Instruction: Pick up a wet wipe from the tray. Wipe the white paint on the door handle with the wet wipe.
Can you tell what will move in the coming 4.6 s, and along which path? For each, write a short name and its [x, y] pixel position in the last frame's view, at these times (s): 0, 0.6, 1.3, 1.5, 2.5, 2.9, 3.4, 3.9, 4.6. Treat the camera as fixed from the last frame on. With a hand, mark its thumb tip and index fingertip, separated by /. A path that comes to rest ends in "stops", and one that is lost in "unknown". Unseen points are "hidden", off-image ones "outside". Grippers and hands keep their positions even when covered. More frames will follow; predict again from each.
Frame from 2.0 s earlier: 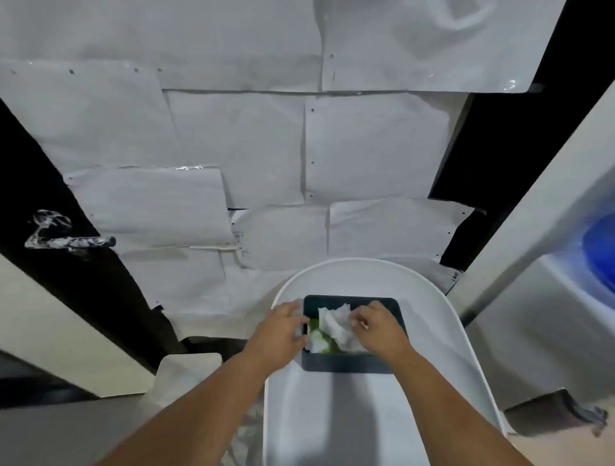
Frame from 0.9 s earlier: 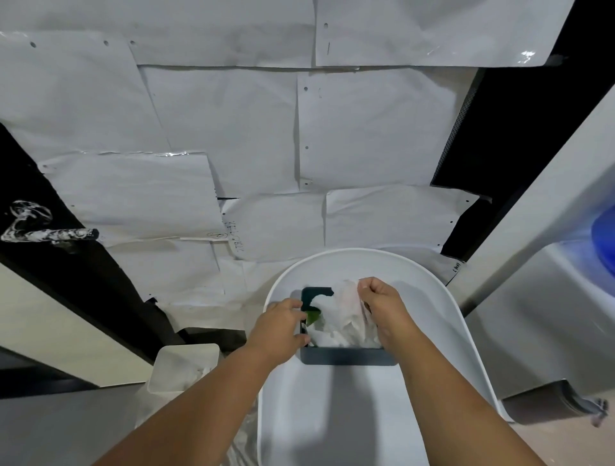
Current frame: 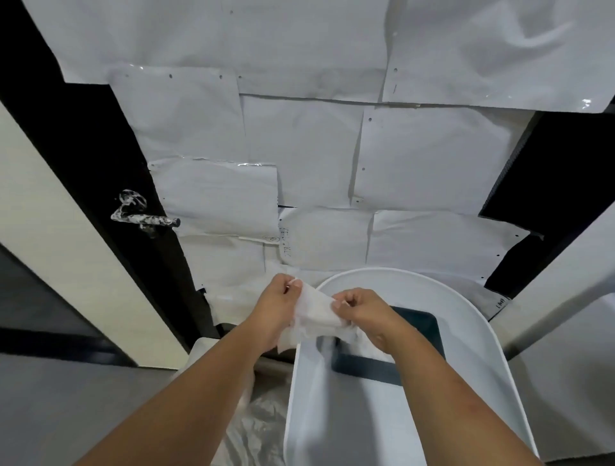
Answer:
white wet wipe: [316, 314] [237, 321] [105, 292] [117, 263] [168, 209] [172, 219] [177, 232] [168, 220] [149, 229]
left hand: [296, 278]/[300, 286] [215, 300]/[219, 305] [83, 277]/[86, 282] [95, 265]/[97, 268] [78, 172]/outside [88, 178]/[14, 156] [91, 186]/[23, 157] stops
right hand: [333, 304]/[327, 308] [250, 287]/[247, 301] [112, 270]/[111, 274] [111, 248]/[119, 244] [169, 196]/[175, 185] [177, 227]/[176, 225] [181, 230]/[174, 233] [176, 228]/[170, 215] [167, 252]/[150, 240]

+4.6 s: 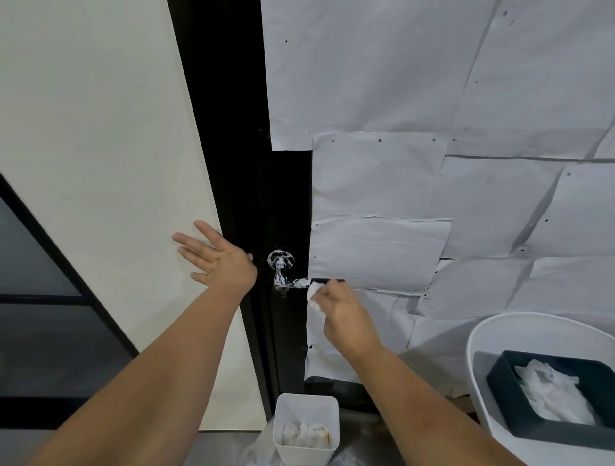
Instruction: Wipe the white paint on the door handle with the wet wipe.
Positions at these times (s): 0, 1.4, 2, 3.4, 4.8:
white wet wipe: [315, 293] [346, 286] [313, 284] [311, 311] [305, 301]
left hand: [247, 253]/[192, 226] [249, 255]/[192, 226] [249, 255]/[193, 226] [249, 233]/[206, 195] [246, 230]/[201, 192]
right hand: [341, 318]/[319, 305] [354, 296]/[346, 274] [335, 306]/[317, 283] [321, 309]/[309, 297] [308, 306]/[300, 296]

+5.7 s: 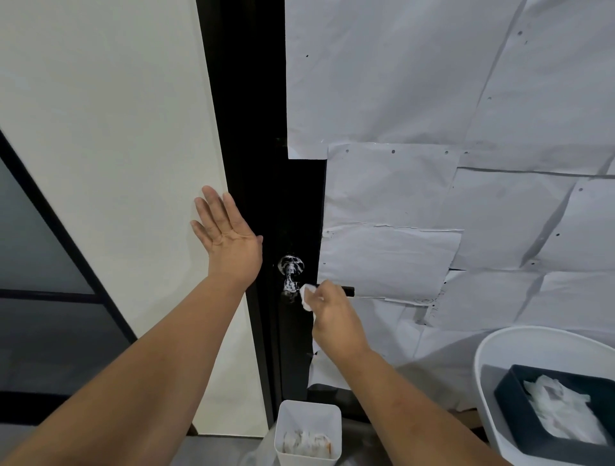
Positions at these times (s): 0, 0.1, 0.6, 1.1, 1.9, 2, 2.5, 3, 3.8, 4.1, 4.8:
white wet wipe: [307, 297] [300, 308] [320, 298] [308, 300] [293, 297] [284, 301] [283, 333] [294, 307] [283, 286] [281, 276] [279, 281]
left hand: [261, 235]/[219, 197] [262, 235]/[218, 197] [260, 237]/[222, 197] [255, 244]/[221, 208] [257, 243]/[221, 207] [256, 243]/[219, 207] [257, 244]/[220, 207] [258, 257]/[227, 214] [260, 275]/[263, 267] [271, 287]/[267, 285] [268, 280]/[266, 279]
right hand: [324, 313]/[307, 293] [318, 318]/[300, 302] [340, 290]/[326, 274] [340, 300]/[327, 288] [313, 299]/[301, 282] [306, 299]/[294, 284] [305, 334]/[287, 325] [300, 309]/[297, 316] [290, 284]/[283, 292] [279, 282]/[277, 269] [293, 279]/[286, 281]

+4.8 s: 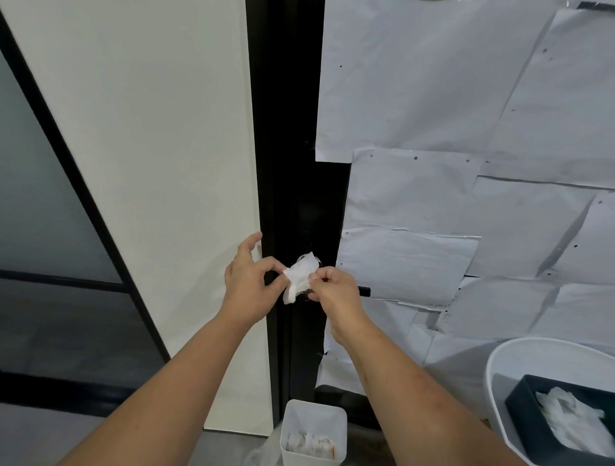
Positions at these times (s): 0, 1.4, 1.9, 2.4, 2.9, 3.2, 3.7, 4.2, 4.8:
white wet wipe: [300, 277] [308, 303] [300, 298] [299, 283] [287, 296] [290, 297] [304, 310] [298, 294] [314, 282]
left hand: [289, 276]/[288, 275] [298, 270]/[300, 276] [299, 270]/[299, 278] [288, 257]/[290, 264] [271, 253]/[274, 263] [274, 254]/[277, 258] [289, 296]/[284, 303] [288, 281]/[296, 285] [310, 272]/[303, 277]
right hand: [313, 276]/[307, 278] [325, 270]/[323, 267] [328, 270]/[325, 266] [307, 292]/[312, 283] [310, 306]/[304, 305] [299, 305]/[305, 314] [318, 285]/[316, 287] [345, 294]/[334, 287] [346, 293]/[338, 291]

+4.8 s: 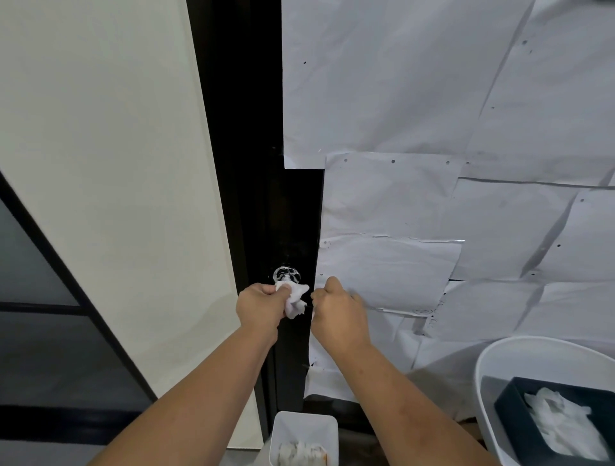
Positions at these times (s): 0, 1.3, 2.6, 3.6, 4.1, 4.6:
white wet wipe: [292, 297] [287, 281] [287, 288] [293, 280] [285, 285] [276, 308]
left hand: [288, 286]/[281, 292] [280, 276]/[275, 282] [272, 283]/[279, 274] [281, 278]/[280, 286] [281, 288]/[276, 285] [262, 295]/[256, 303]

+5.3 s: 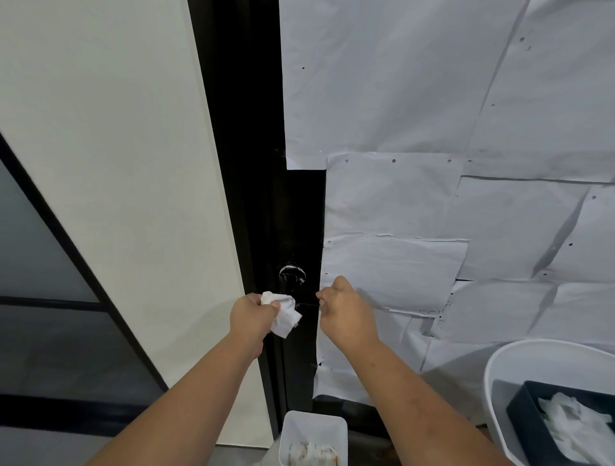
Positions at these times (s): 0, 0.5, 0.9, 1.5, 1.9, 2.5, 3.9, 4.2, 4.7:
white wet wipe: [282, 312] [292, 299] [293, 298] [282, 275] [279, 270] [298, 263] [302, 265] [293, 261] [306, 267]
left hand: [275, 303]/[272, 300] [291, 293]/[287, 292] [296, 290]/[290, 293] [278, 280]/[278, 266] [274, 270]/[270, 268] [292, 292]/[300, 277] [280, 289]/[299, 274] [290, 282]/[296, 267] [286, 291]/[300, 278]

